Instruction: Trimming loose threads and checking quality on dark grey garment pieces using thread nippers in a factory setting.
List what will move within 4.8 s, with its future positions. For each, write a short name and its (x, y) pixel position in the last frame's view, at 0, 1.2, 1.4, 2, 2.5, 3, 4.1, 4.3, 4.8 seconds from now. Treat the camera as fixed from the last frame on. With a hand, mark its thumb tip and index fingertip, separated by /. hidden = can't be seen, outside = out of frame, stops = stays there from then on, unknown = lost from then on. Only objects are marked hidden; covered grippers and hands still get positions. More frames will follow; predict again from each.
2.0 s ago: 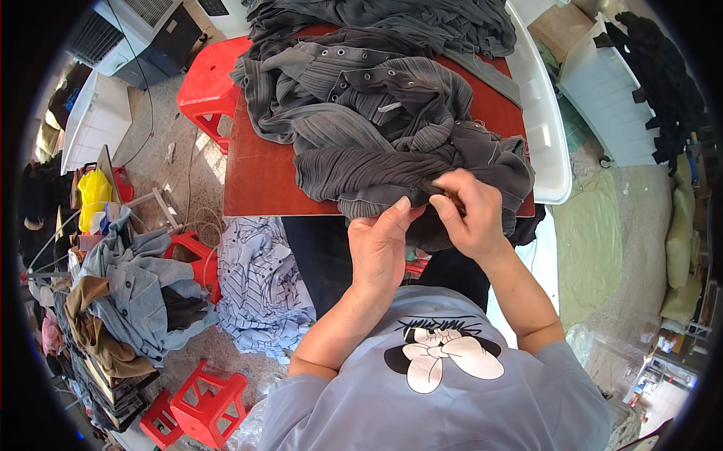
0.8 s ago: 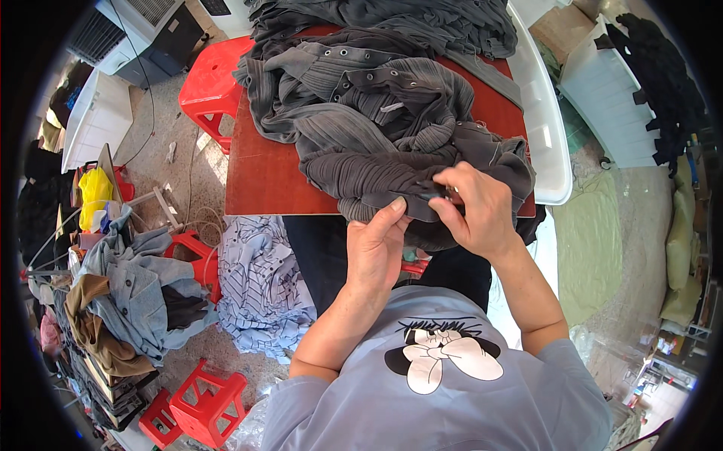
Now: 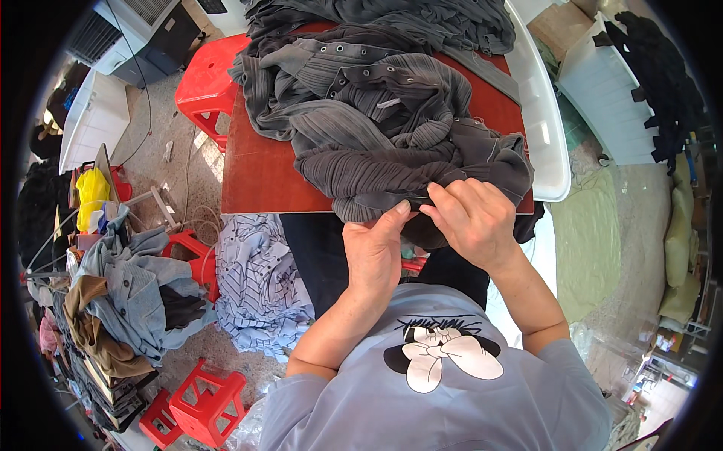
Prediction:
dark grey ribbed garment: (420, 180) (427, 179) (428, 178) (416, 185) (426, 175) (432, 184) (442, 168) stops
thread nippers: (423, 203) (433, 208) (433, 208) (411, 171) (433, 127) (443, 135) (442, 199) (436, 202) (458, 203)
left hand: (401, 206)/(399, 189) (413, 206)/(404, 187) (417, 209)/(406, 188) (424, 210)/(410, 180) (414, 216)/(415, 214) (400, 171)/(392, 165) (405, 197)/(395, 175) (406, 200)/(397, 178) (410, 219)/(401, 173)
right hand: (424, 209)/(435, 190) (434, 214)/(446, 194) (435, 214)/(445, 195) (393, 179)/(395, 155) (422, 127)/(429, 137) (430, 139)/(430, 149) (441, 211)/(454, 189) (438, 211)/(451, 191) (447, 210)/(457, 191)

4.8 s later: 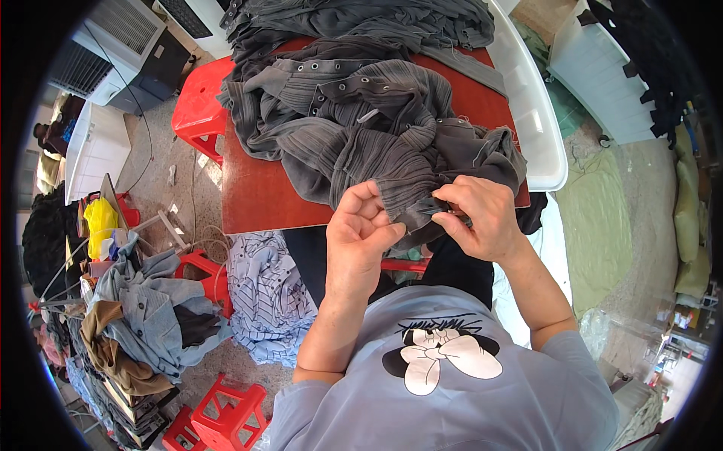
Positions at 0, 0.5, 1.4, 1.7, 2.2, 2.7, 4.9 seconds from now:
dark grey ribbed garment: (420, 175) (412, 187) (380, 186) (393, 127) (393, 144) (390, 149) outside
thread nippers: (445, 205) (468, 198) (505, 172) (579, 91) (520, 62) (536, 88) hidden
left hand: (398, 225)/(385, 181) (313, 226)/(295, 179) (183, 197)/(163, 172) (143, 151)/(140, 132) (256, 105)/(235, 78) (496, 194)/(500, 158) unknown
right hand: (435, 213)/(442, 193) (449, 215)/(458, 185) (505, 176)/(504, 165) (571, 93)/(564, 88) (512, 65)/(504, 72) (527, 90)/(515, 92) (586, 36)/(582, 19)

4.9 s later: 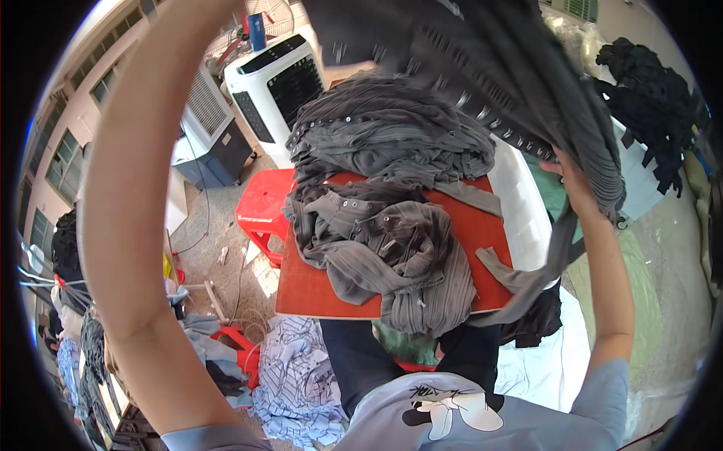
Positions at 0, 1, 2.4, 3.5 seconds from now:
dark grey ribbed garment: (486, 73) (394, 110) stops
dark grey ribbed garment: (401, 254) (378, 204) (376, 235) (431, 266)
left hand: outside (334, 201)/(348, 190) (301, 162)/(312, 150) (399, 318)/(403, 303)
right hand: (558, 146)/(558, 129) (434, 211)/(431, 207) (468, 235)/(471, 227) (567, 255)/(568, 257)

